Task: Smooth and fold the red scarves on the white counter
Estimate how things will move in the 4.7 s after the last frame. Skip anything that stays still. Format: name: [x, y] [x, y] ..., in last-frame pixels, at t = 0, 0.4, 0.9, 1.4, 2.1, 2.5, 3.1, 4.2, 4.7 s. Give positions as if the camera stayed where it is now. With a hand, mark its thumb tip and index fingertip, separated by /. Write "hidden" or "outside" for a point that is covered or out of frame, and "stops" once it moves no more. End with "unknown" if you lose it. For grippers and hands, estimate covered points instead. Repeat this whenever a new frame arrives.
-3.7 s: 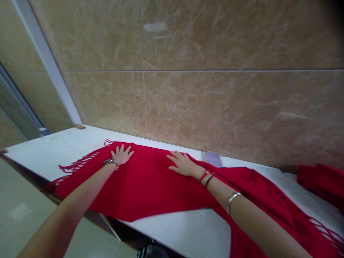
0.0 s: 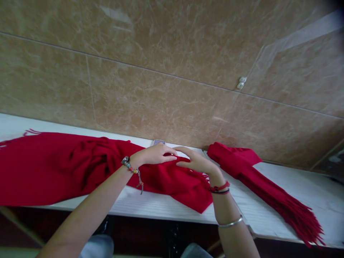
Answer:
red fringed scarf: [110, 163] [106, 164] [106, 161] [117, 156] [123, 169] [123, 171] [115, 162] [116, 161] [107, 163]
left hand: [175, 158]/[177, 162] [162, 154]/[160, 157] [112, 129]/[107, 136] [125, 109]/[128, 109] [135, 141]/[134, 144] [137, 141]/[139, 140] [151, 184]/[154, 181] [166, 185]/[172, 175] [152, 165]/[158, 157]
right hand: [180, 161]/[174, 152] [196, 153]/[190, 155] [225, 150]/[222, 148] [214, 137]/[209, 134] [195, 151]/[193, 148] [195, 149]/[193, 146] [181, 197]/[177, 190] [197, 175]/[190, 173] [209, 161]/[207, 162]

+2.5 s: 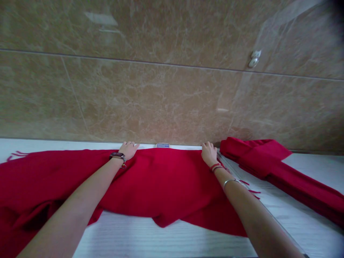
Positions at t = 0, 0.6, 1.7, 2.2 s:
red fringed scarf: [124, 186] [106, 183] [106, 185] [91, 191]
left hand: [136, 148]/[138, 147] [156, 206]/[160, 200] [177, 205]/[182, 190] [154, 181]/[161, 168]
right hand: [204, 148]/[201, 146] [199, 221]/[192, 209] [218, 190]/[208, 188] [232, 169]/[227, 168]

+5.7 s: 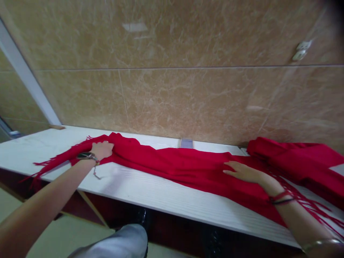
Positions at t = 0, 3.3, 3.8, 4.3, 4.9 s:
right hand: [222, 170]/[221, 164] [235, 144]/[232, 145] [238, 150]/[234, 149] [239, 156]/[233, 155] [253, 179]/[246, 172]

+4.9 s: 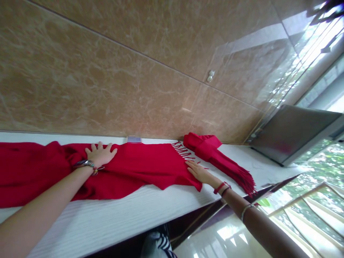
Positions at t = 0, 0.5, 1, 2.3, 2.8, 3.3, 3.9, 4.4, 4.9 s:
red fringed scarf: [89, 176] [94, 172] [100, 167] [97, 168] [96, 170] [96, 170] [90, 172] [89, 175] [77, 189]
left hand: [118, 149]/[112, 144] [158, 169]/[163, 161] [172, 172]/[176, 172] [170, 190]/[177, 180] [171, 190]/[177, 181] [173, 193]/[179, 183] [175, 195]/[180, 184] [84, 201]/[93, 180] outside

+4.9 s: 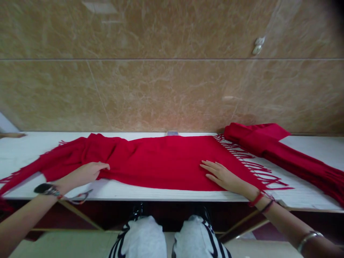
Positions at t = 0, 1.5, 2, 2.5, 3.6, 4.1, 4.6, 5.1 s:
red fringed scarf: [141, 162] [140, 164] [141, 163] [143, 164] [143, 165] [142, 160] [129, 170] [126, 166]
left hand: [99, 168]/[109, 168] [90, 154]/[86, 150] [126, 146]/[128, 142] unknown
right hand: [206, 176]/[198, 167] [196, 160]/[192, 153] [193, 151]/[191, 145] [195, 151]/[194, 145] [200, 138]/[195, 135] [208, 132]/[209, 131] [248, 181]/[242, 183] unknown

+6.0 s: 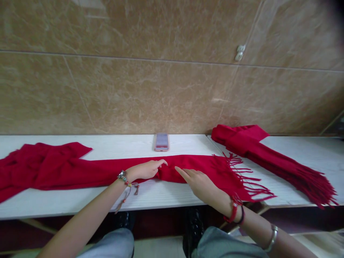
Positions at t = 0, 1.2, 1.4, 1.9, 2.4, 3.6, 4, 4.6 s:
red fringed scarf: [113, 171] [114, 175] [116, 176] [117, 173] [110, 175] [97, 175] [94, 176] [102, 172]
left hand: [158, 169]/[169, 167] [183, 175]/[187, 167] [191, 181]/[194, 169] [190, 169]/[195, 166] [179, 168]/[184, 167] [170, 165]/[176, 166] [162, 161]/[170, 161] unknown
right hand: [191, 179]/[177, 167] [217, 172]/[204, 169] [216, 172]/[205, 170] [216, 164]/[207, 166] [220, 171]/[213, 169] [232, 156]/[227, 155] [230, 150]/[225, 150] [234, 138]/[228, 140]

